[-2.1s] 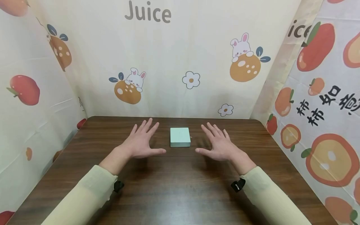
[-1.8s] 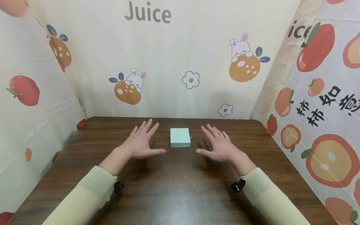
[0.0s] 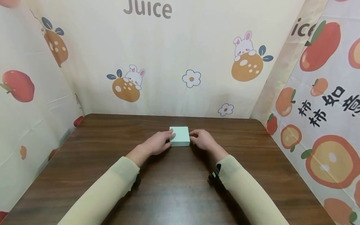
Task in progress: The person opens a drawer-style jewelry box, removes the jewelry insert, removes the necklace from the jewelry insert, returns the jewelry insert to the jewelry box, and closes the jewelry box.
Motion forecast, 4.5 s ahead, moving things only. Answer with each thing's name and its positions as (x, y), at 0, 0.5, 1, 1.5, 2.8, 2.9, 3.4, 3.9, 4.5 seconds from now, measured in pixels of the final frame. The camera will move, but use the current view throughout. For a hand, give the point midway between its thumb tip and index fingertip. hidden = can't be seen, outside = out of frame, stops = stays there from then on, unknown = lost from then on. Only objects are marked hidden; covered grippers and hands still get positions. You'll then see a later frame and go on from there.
right hand: (190, 137) (191, 138) (191, 138) (191, 138) (196, 138) (197, 138) (201, 138) (203, 140) (206, 140)

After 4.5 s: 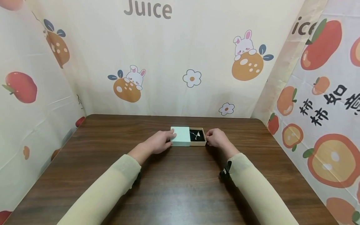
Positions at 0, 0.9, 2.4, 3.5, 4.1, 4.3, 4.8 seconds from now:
right hand: (207, 140) (208, 140) (203, 133) (204, 136) (204, 130) (205, 129) (203, 134)

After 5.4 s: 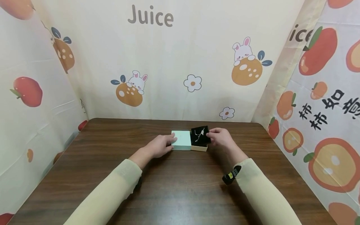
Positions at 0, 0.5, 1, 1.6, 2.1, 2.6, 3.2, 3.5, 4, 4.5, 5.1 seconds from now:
black jewelry insert: (200, 135) (200, 129) (200, 123) (193, 122) (190, 123) (187, 124) (187, 124) (187, 124) stops
silver necklace: (200, 133) (201, 128) (200, 122) (193, 122) (189, 124) (187, 125) (187, 124) (187, 123) (187, 123) (189, 122) (185, 121)
left hand: (175, 143) (175, 143) (175, 143) (175, 141) (171, 122) (178, 120) (185, 124) (187, 125) (187, 125) (188, 124) (183, 121)
right hand: (208, 135) (208, 128) (208, 122) (202, 121) (198, 122) (195, 123) (193, 124) stops

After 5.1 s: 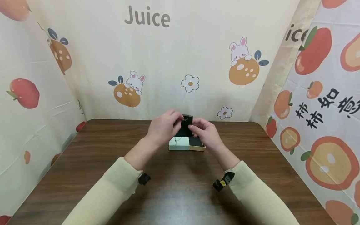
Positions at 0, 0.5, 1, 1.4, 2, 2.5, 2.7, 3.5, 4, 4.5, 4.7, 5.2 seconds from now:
silver necklace: (182, 121) (181, 116) (176, 108) (171, 102) (168, 96) (166, 94) (166, 94) (160, 100) (153, 107) (151, 111) (146, 114) (139, 121)
left hand: (181, 121) (179, 113) (174, 104) (167, 94) (161, 83) (155, 78) (155, 76) (156, 87) (153, 91) (150, 95) (147, 97) (137, 106)

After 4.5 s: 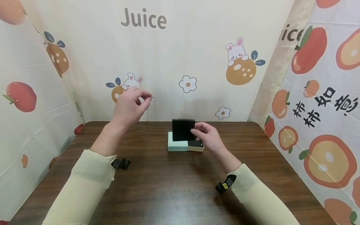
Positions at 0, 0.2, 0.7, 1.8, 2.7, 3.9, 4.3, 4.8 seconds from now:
silver necklace: (151, 113) (146, 116) (138, 124) (133, 142) (135, 148) stops
left hand: (150, 97) (146, 99) (137, 109) (126, 129) (132, 146) (132, 147) (142, 142) (164, 142)

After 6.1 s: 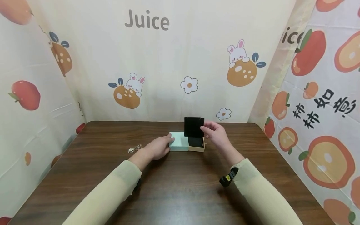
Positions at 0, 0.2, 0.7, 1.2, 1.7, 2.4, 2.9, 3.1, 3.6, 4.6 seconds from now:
black jewelry insert: (194, 127) (195, 129) (197, 134) (197, 136) (197, 138) (195, 140) stops
right hand: (202, 126) (203, 127) (204, 133) (205, 136) (206, 137) (204, 143) (207, 143) (205, 145) (204, 143) (199, 144)

